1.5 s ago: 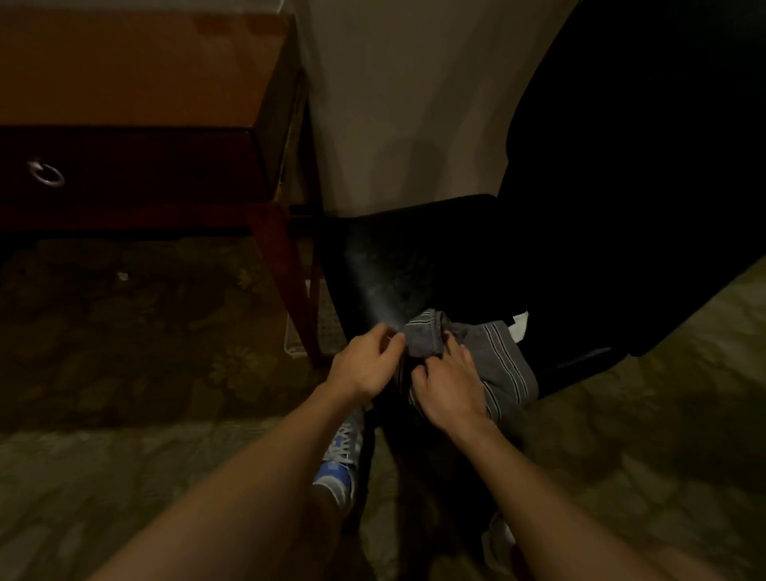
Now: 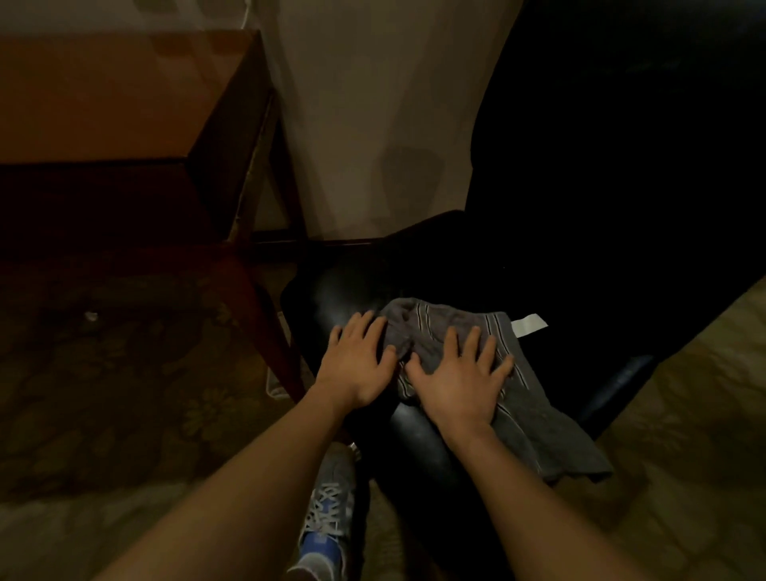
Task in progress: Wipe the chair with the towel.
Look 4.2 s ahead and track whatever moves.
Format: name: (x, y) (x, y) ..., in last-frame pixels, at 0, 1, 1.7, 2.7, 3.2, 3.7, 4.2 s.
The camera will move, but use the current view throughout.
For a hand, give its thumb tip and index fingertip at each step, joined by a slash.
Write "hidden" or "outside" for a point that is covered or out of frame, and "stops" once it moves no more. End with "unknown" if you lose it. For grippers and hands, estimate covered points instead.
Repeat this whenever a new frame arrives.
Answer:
gray striped towel: (497, 377) (487, 354) (503, 367) (449, 448) (442, 367) (467, 330) (479, 299)
black leather swivel chair: (539, 281) (508, 260) (485, 245) (450, 228) stops
left hand: (394, 343)/(380, 313) (412, 368)/(401, 353) (385, 375)/(374, 335) (330, 421)/(337, 436) (398, 352)/(389, 338) (443, 324)/(422, 277) (402, 290)/(398, 274)
right hand: (413, 356)/(455, 328) (409, 359)/(418, 316) (422, 365)/(438, 323) (363, 436)/(365, 429) (436, 327)/(442, 324) (461, 298)/(486, 267) (451, 269)/(476, 248)

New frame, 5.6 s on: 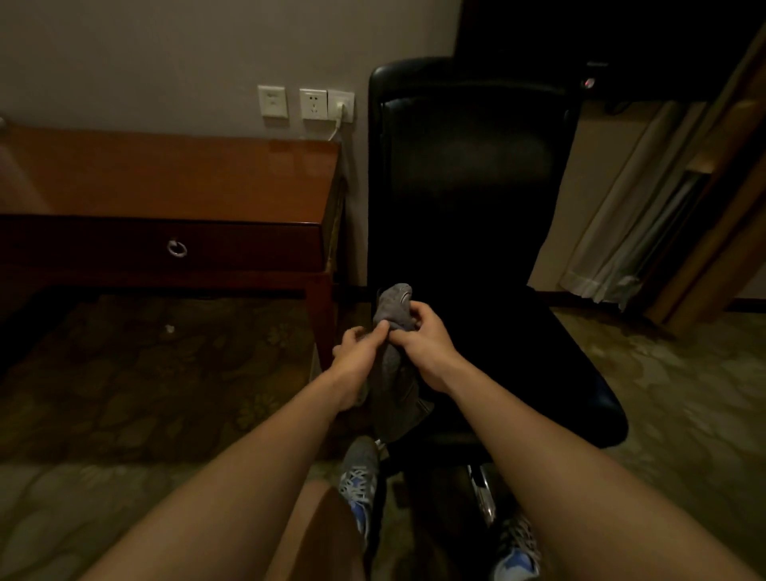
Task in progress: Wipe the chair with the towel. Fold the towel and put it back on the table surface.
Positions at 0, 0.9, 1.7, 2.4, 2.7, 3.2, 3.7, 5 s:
gray striped towel: (395, 365) (423, 406) (392, 206) outside outside outside outside outside
left hand: (390, 317)/(367, 331) (407, 309)/(416, 295) (394, 163)/(405, 156) outside outside outside outside outside
right hand: (385, 332)/(402, 303) (457, 349)/(502, 318) (418, 190)/(427, 180) outside outside outside outside outside

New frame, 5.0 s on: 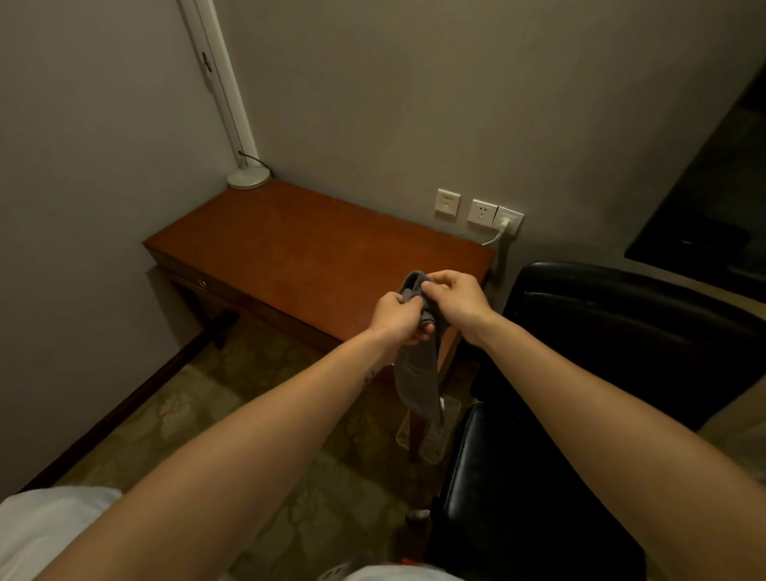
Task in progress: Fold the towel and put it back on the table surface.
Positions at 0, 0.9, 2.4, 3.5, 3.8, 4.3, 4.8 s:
gray striped towel: (418, 350) (433, 347) (413, 339) (380, 339) (390, 332) (418, 305) (422, 307)
left hand: (418, 300)/(415, 304) (403, 307)/(412, 305) (387, 277)/(386, 284) (367, 278)/(368, 278) (382, 275)/(383, 276) (416, 251)/(419, 252) (422, 258)/(428, 261)
right hand: (424, 283)/(421, 280) (446, 298)/(429, 279) (444, 277)/(424, 279) (416, 292)/(405, 295) (427, 289)/(416, 290) (455, 269)/(445, 265) (464, 278)/(456, 272)

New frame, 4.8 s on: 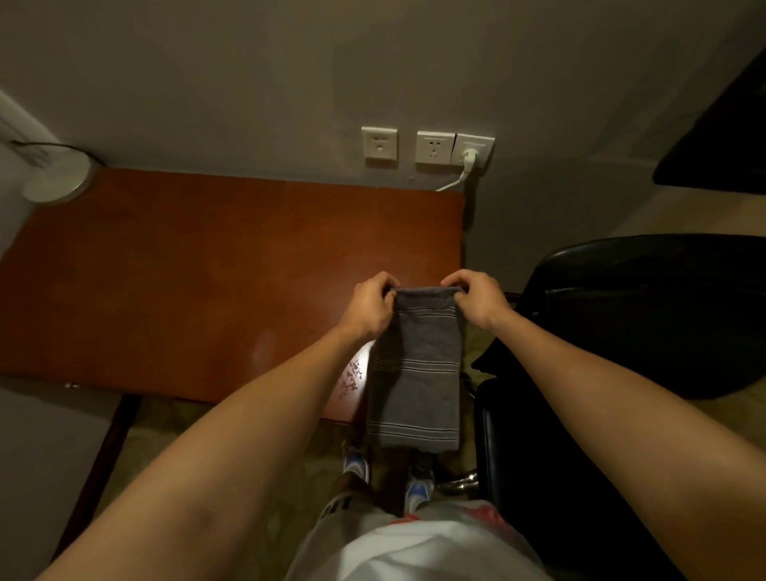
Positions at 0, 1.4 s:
left hand: (392, 290)/(400, 289) (390, 408)/(400, 337)
right hand: (458, 294)/(443, 288) (408, 401)/(419, 335)

